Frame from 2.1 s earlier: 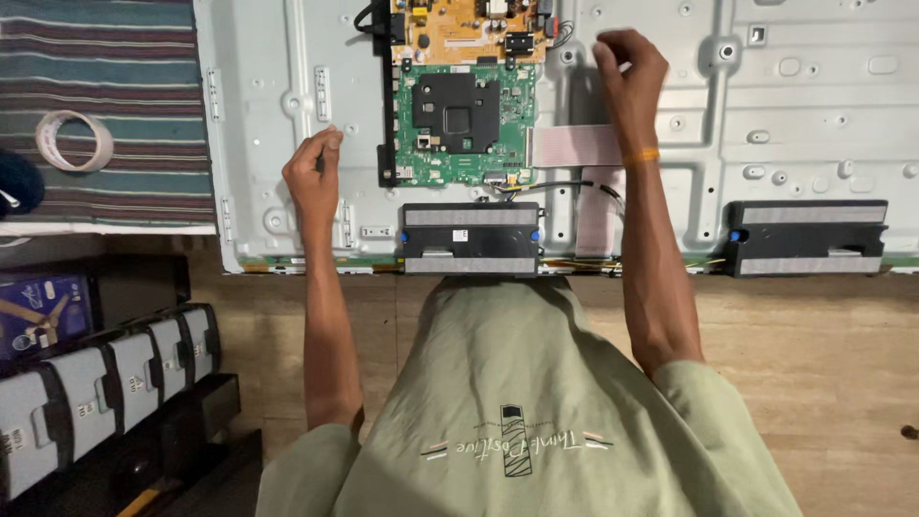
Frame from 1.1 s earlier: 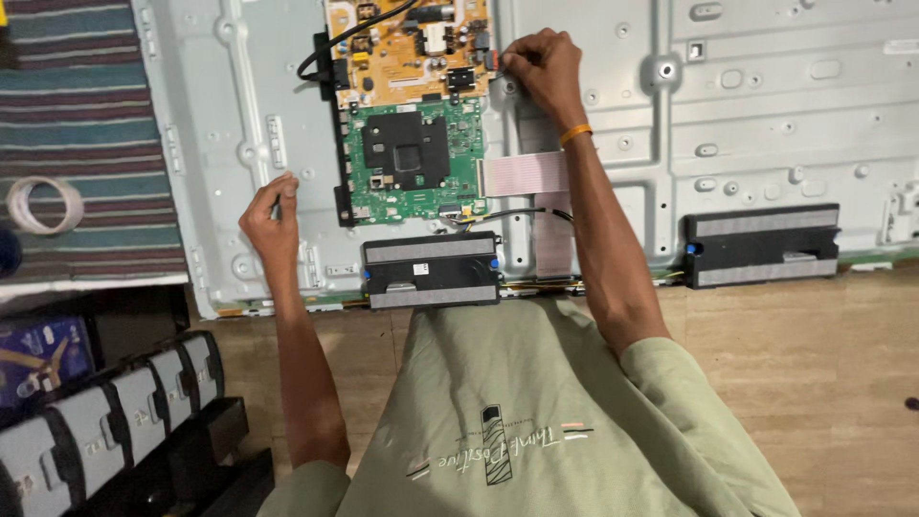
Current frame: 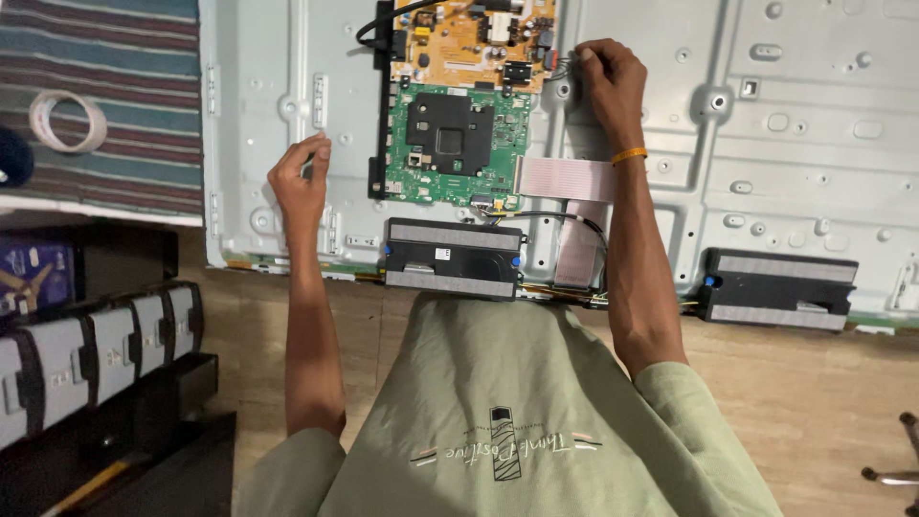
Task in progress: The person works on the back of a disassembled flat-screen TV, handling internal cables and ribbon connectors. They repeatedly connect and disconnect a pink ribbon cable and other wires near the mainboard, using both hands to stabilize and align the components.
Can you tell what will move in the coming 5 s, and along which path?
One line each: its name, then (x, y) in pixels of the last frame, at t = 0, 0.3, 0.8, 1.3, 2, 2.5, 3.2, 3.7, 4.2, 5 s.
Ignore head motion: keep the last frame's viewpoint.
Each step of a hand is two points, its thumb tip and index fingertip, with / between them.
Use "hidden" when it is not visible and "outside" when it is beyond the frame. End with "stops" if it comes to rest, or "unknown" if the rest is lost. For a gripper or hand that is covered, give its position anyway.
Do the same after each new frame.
left hand: (325, 145)/(324, 141) (325, 142)/(322, 138) (323, 131)/(319, 129) (313, 128)/(310, 122) (228, 162)/(282, 117) (229, 169)/(285, 122) (258, 149)/(290, 131) (276, 145)/(292, 142) (290, 151)/(303, 149) (297, 148)/(305, 147)
right hand: (583, 40)/(577, 40) (582, 38)/(575, 38) (582, 26)/(576, 26) (572, 27)/(566, 23) (653, 112)/(645, 109) (649, 116)/(638, 119) (643, 128)/(640, 119) (610, 304)/(616, 300) (572, 314)/(596, 304) (577, 312)/(600, 303)

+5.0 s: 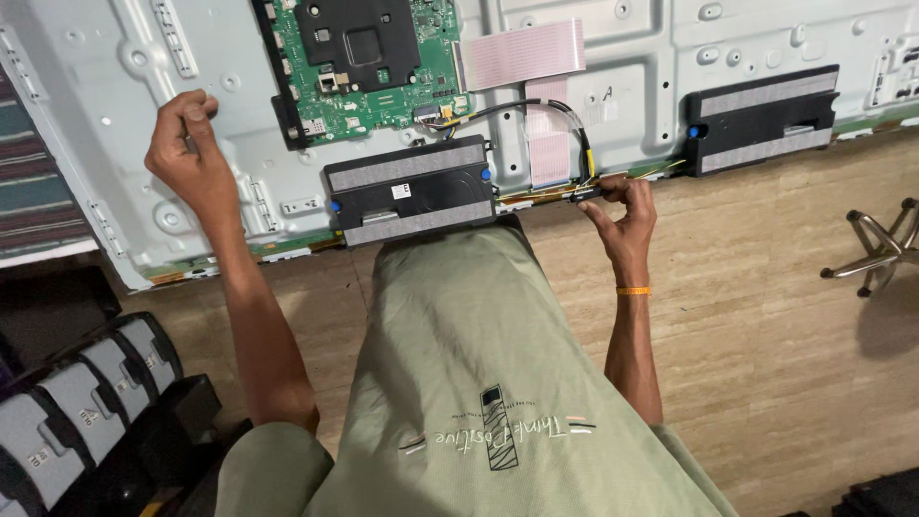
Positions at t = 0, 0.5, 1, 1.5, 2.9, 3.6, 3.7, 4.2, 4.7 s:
left hand: (190, 103)/(201, 99) (190, 100)/(202, 97) (192, 101)/(202, 98) (191, 102)/(202, 100) (194, 105)/(204, 100) outside outside outside outside
right hand: (581, 205)/(604, 187) (581, 204)/(604, 187) (578, 204)/(599, 189) (578, 205)/(599, 188) (582, 206)/(600, 188) (630, 103)/(627, 103) (634, 65)/(631, 62) (626, 30)/(624, 28) (634, 23)/(629, 30)

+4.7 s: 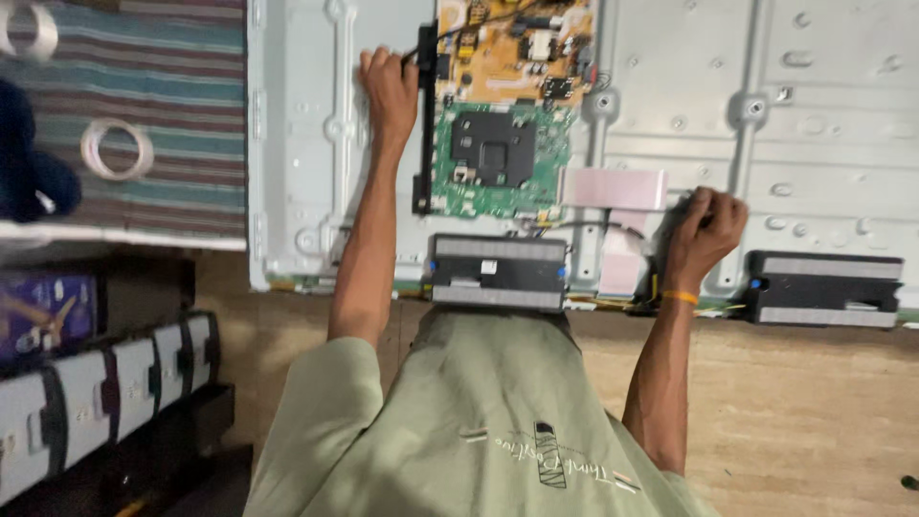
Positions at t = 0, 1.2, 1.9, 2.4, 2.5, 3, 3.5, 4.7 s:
left hand: (410, 56)/(408, 61) (392, 52)/(392, 51) (409, 39)/(408, 61) (419, 48)/(416, 62) (418, 49)/(416, 63) (420, 47)/(417, 55) (411, 67)/(401, 70) (362, 148)/(364, 141)
right hand: (706, 191)/(702, 194) (685, 186)/(692, 186) (678, 182)/(686, 187) (690, 177)/(685, 185) (685, 177)/(684, 185) (679, 177)/(681, 182) (698, 182)/(681, 185) (628, 332)/(647, 318)

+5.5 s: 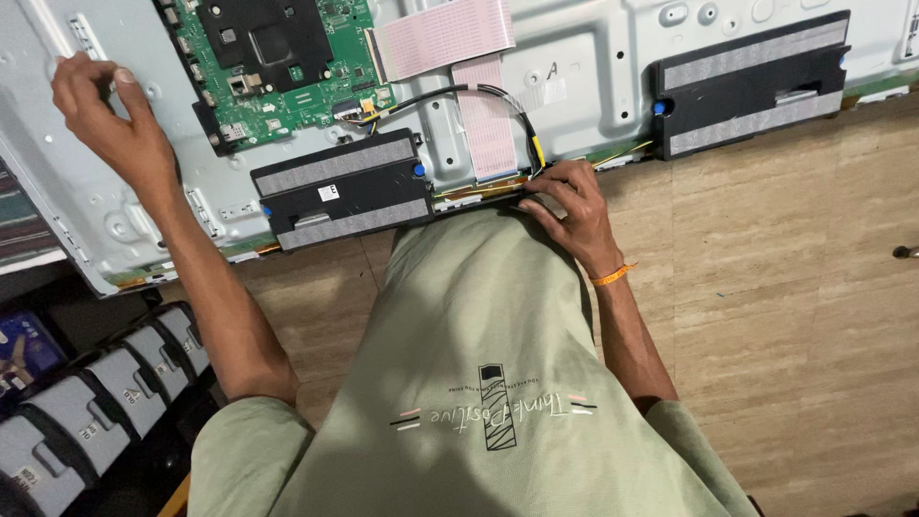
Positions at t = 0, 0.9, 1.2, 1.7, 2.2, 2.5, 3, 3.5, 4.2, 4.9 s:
right hand: (521, 204)/(531, 185) (528, 201)/(527, 179) (529, 199)/(529, 182) (529, 197)/(529, 180) (528, 197)/(527, 180) (531, 195)/(528, 180) (532, 198)/(529, 178) (530, 195)/(529, 179) (536, 195)/(528, 184) (539, 195)/(528, 183)

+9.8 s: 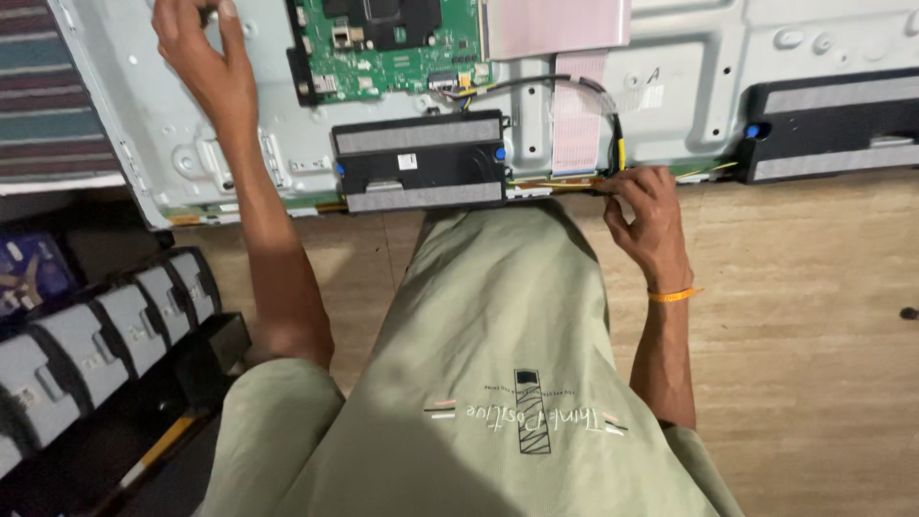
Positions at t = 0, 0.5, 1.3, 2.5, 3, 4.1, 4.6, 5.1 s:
left hand: (229, 5)/(218, 3) (227, 11)/(222, 8) (211, 13)/(200, 4) (746, 55)/(754, 30) (789, 111)/(787, 45) (783, 95)/(776, 56) (815, 74)/(797, 47) (827, 64)/(805, 41)
right hand: (612, 203)/(599, 187) (590, 204)/(577, 188) (562, 241)/(551, 231) (789, 125)/(784, 112) (860, 72)/(858, 52) outside unknown

